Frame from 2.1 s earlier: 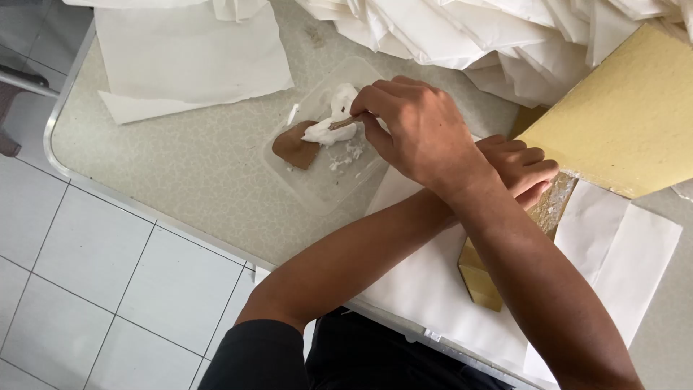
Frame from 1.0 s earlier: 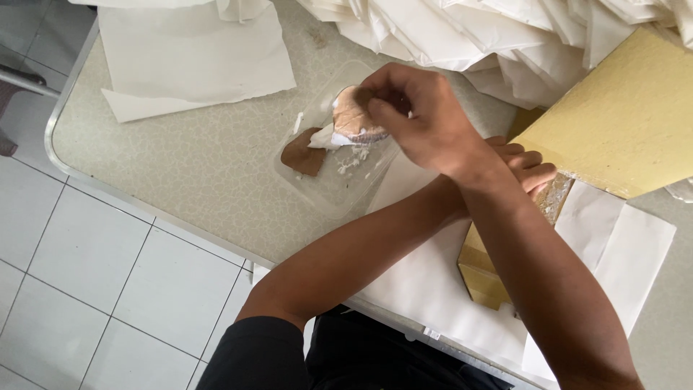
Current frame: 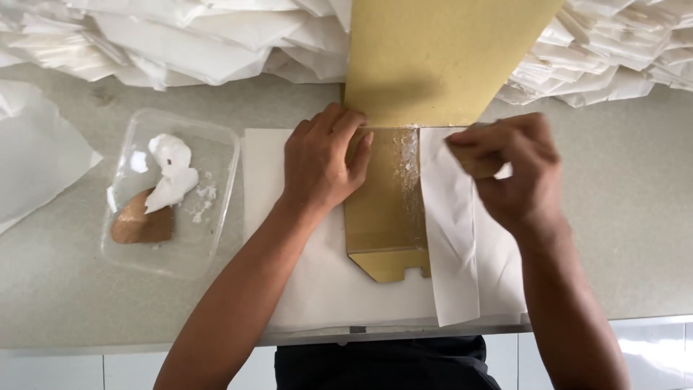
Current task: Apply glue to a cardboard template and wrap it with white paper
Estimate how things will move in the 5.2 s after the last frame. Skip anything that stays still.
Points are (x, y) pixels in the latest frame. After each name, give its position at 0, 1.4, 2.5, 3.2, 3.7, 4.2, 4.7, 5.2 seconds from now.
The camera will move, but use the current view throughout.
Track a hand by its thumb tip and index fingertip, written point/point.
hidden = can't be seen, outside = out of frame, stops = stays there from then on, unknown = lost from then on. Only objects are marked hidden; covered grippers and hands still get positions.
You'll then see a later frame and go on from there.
brown cardboard glue spreader: (474, 158) (431, 152) (431, 162) (429, 167) (435, 174) (448, 154) (267, 206) (176, 188)
left hand: (365, 134)/(361, 127) (366, 144)/(366, 125) (366, 143)/(365, 128) (366, 144)/(364, 132) (365, 144)/(363, 132) (364, 144)/(363, 132) (366, 139)/(357, 132) (377, 140)/(377, 123)
right hand: (453, 141)/(459, 135) (429, 142)/(432, 150) (425, 154)/(430, 160) (428, 160)/(431, 167) (431, 166)/(434, 175) (448, 157)/(453, 141) (265, 195)/(259, 197) (196, 175)/(190, 185)

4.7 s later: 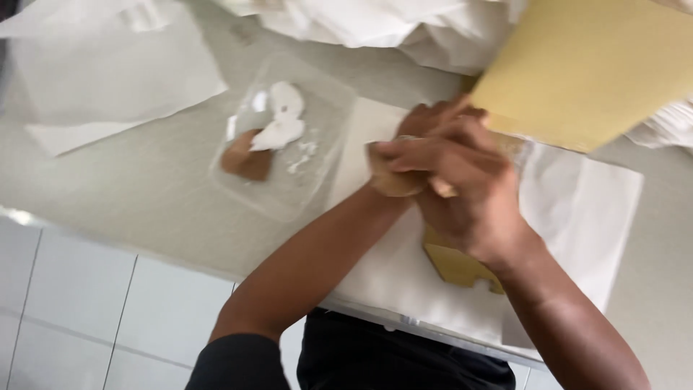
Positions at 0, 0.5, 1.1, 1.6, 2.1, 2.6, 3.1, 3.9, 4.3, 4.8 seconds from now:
brown cardboard glue spreader: (394, 171) (291, 134) (469, 157) (548, 203) (533, 201) (585, 167) (571, 151) (560, 151) (555, 151) (546, 143)
left hand: (478, 138)/(473, 128) (480, 143)/(487, 126) (477, 121)/(478, 122) (475, 147)/(476, 131) (476, 145)/(477, 131) (472, 144)/(474, 133) stops
right hand: (392, 160)/(394, 160) (312, 126)/(306, 134) (449, 167)/(477, 150) (544, 194)/(551, 203) (534, 195)/(536, 203) (579, 166)/(588, 150) (564, 152)/(578, 134) (561, 147)/(568, 135) (558, 149)/(564, 136) (559, 140)/(551, 137)

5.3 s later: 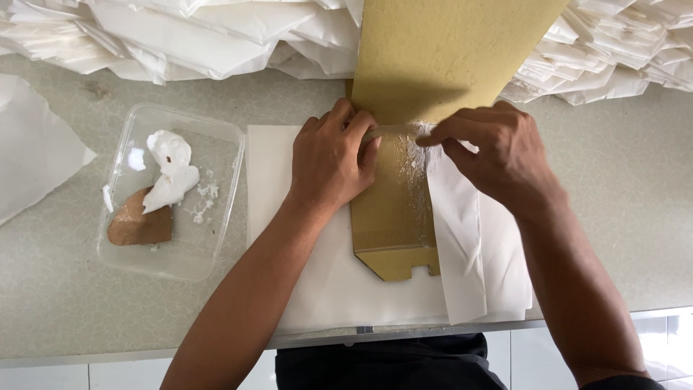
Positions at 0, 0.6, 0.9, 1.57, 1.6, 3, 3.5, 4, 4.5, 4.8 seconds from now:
brown cardboard glue spreader: (429, 141) (447, 127) (476, 117) (454, 134) (453, 133) (450, 163) (447, 169) (458, 134) (448, 141) (456, 139)
folded white wrapping paper: (457, 224) (473, 221) (459, 228) stops
right hand: (445, 137)/(435, 144) (454, 128)/(446, 123) (481, 112)/(494, 97) (454, 130)/(465, 118) (454, 130)/(465, 118) (445, 162)/(446, 141) (439, 174)/(436, 154) (456, 130)/(465, 114) (438, 137)/(448, 121) (449, 136)/(457, 119)

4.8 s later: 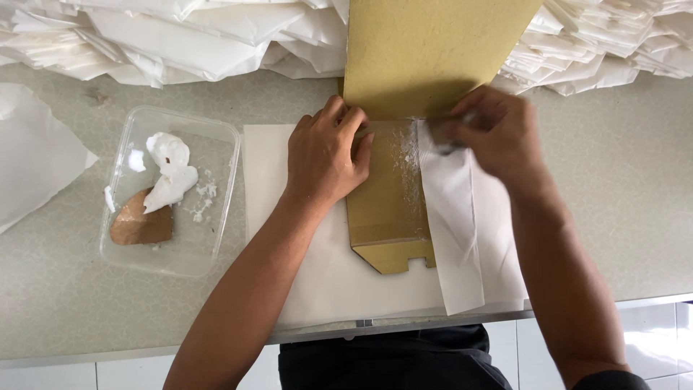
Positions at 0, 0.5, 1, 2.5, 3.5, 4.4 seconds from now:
brown cardboard glue spreader: (447, 132) (429, 163) (433, 179) (454, 131) (454, 146) (436, 180)
right hand: (440, 129)/(447, 112) (440, 167)/(423, 169) (448, 177)/(430, 184) (455, 122)/(469, 116) (451, 137)/(480, 112) (433, 168)/(457, 145)

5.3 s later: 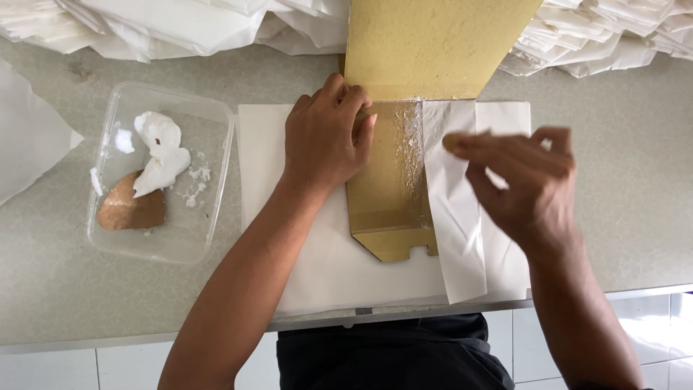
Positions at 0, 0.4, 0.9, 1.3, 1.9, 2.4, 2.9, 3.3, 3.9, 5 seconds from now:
brown cardboard glue spreader: (458, 144) (428, 148) (434, 157) (437, 151) (442, 129) (429, 165) (436, 182) (426, 178) (470, 157) (435, 170)
right hand: (473, 143)/(457, 150) (432, 149)/(419, 150) (447, 167)/(429, 163) (448, 162)/(430, 155) (450, 142)/(432, 132) (437, 175)/(425, 171) (439, 191)/(425, 188) (431, 181)/(417, 179) (457, 165)/(466, 154) (431, 183)/(421, 180)

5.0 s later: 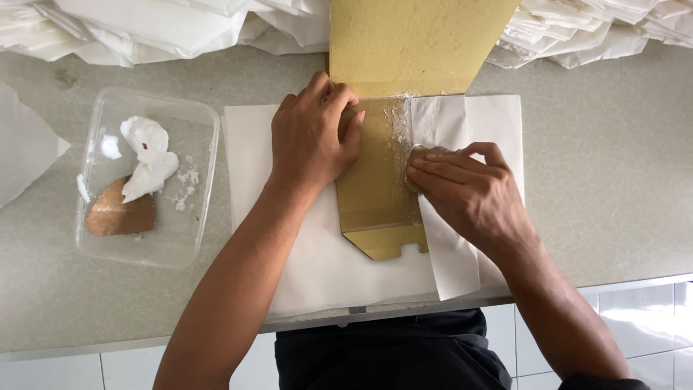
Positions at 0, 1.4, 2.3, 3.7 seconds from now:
brown cardboard glue spreader: (424, 167) (430, 168) (439, 214) (426, 233)
right hand: (421, 180)/(411, 177) (426, 166)/(422, 165) (432, 218)/(425, 211) (435, 232)/(419, 219)

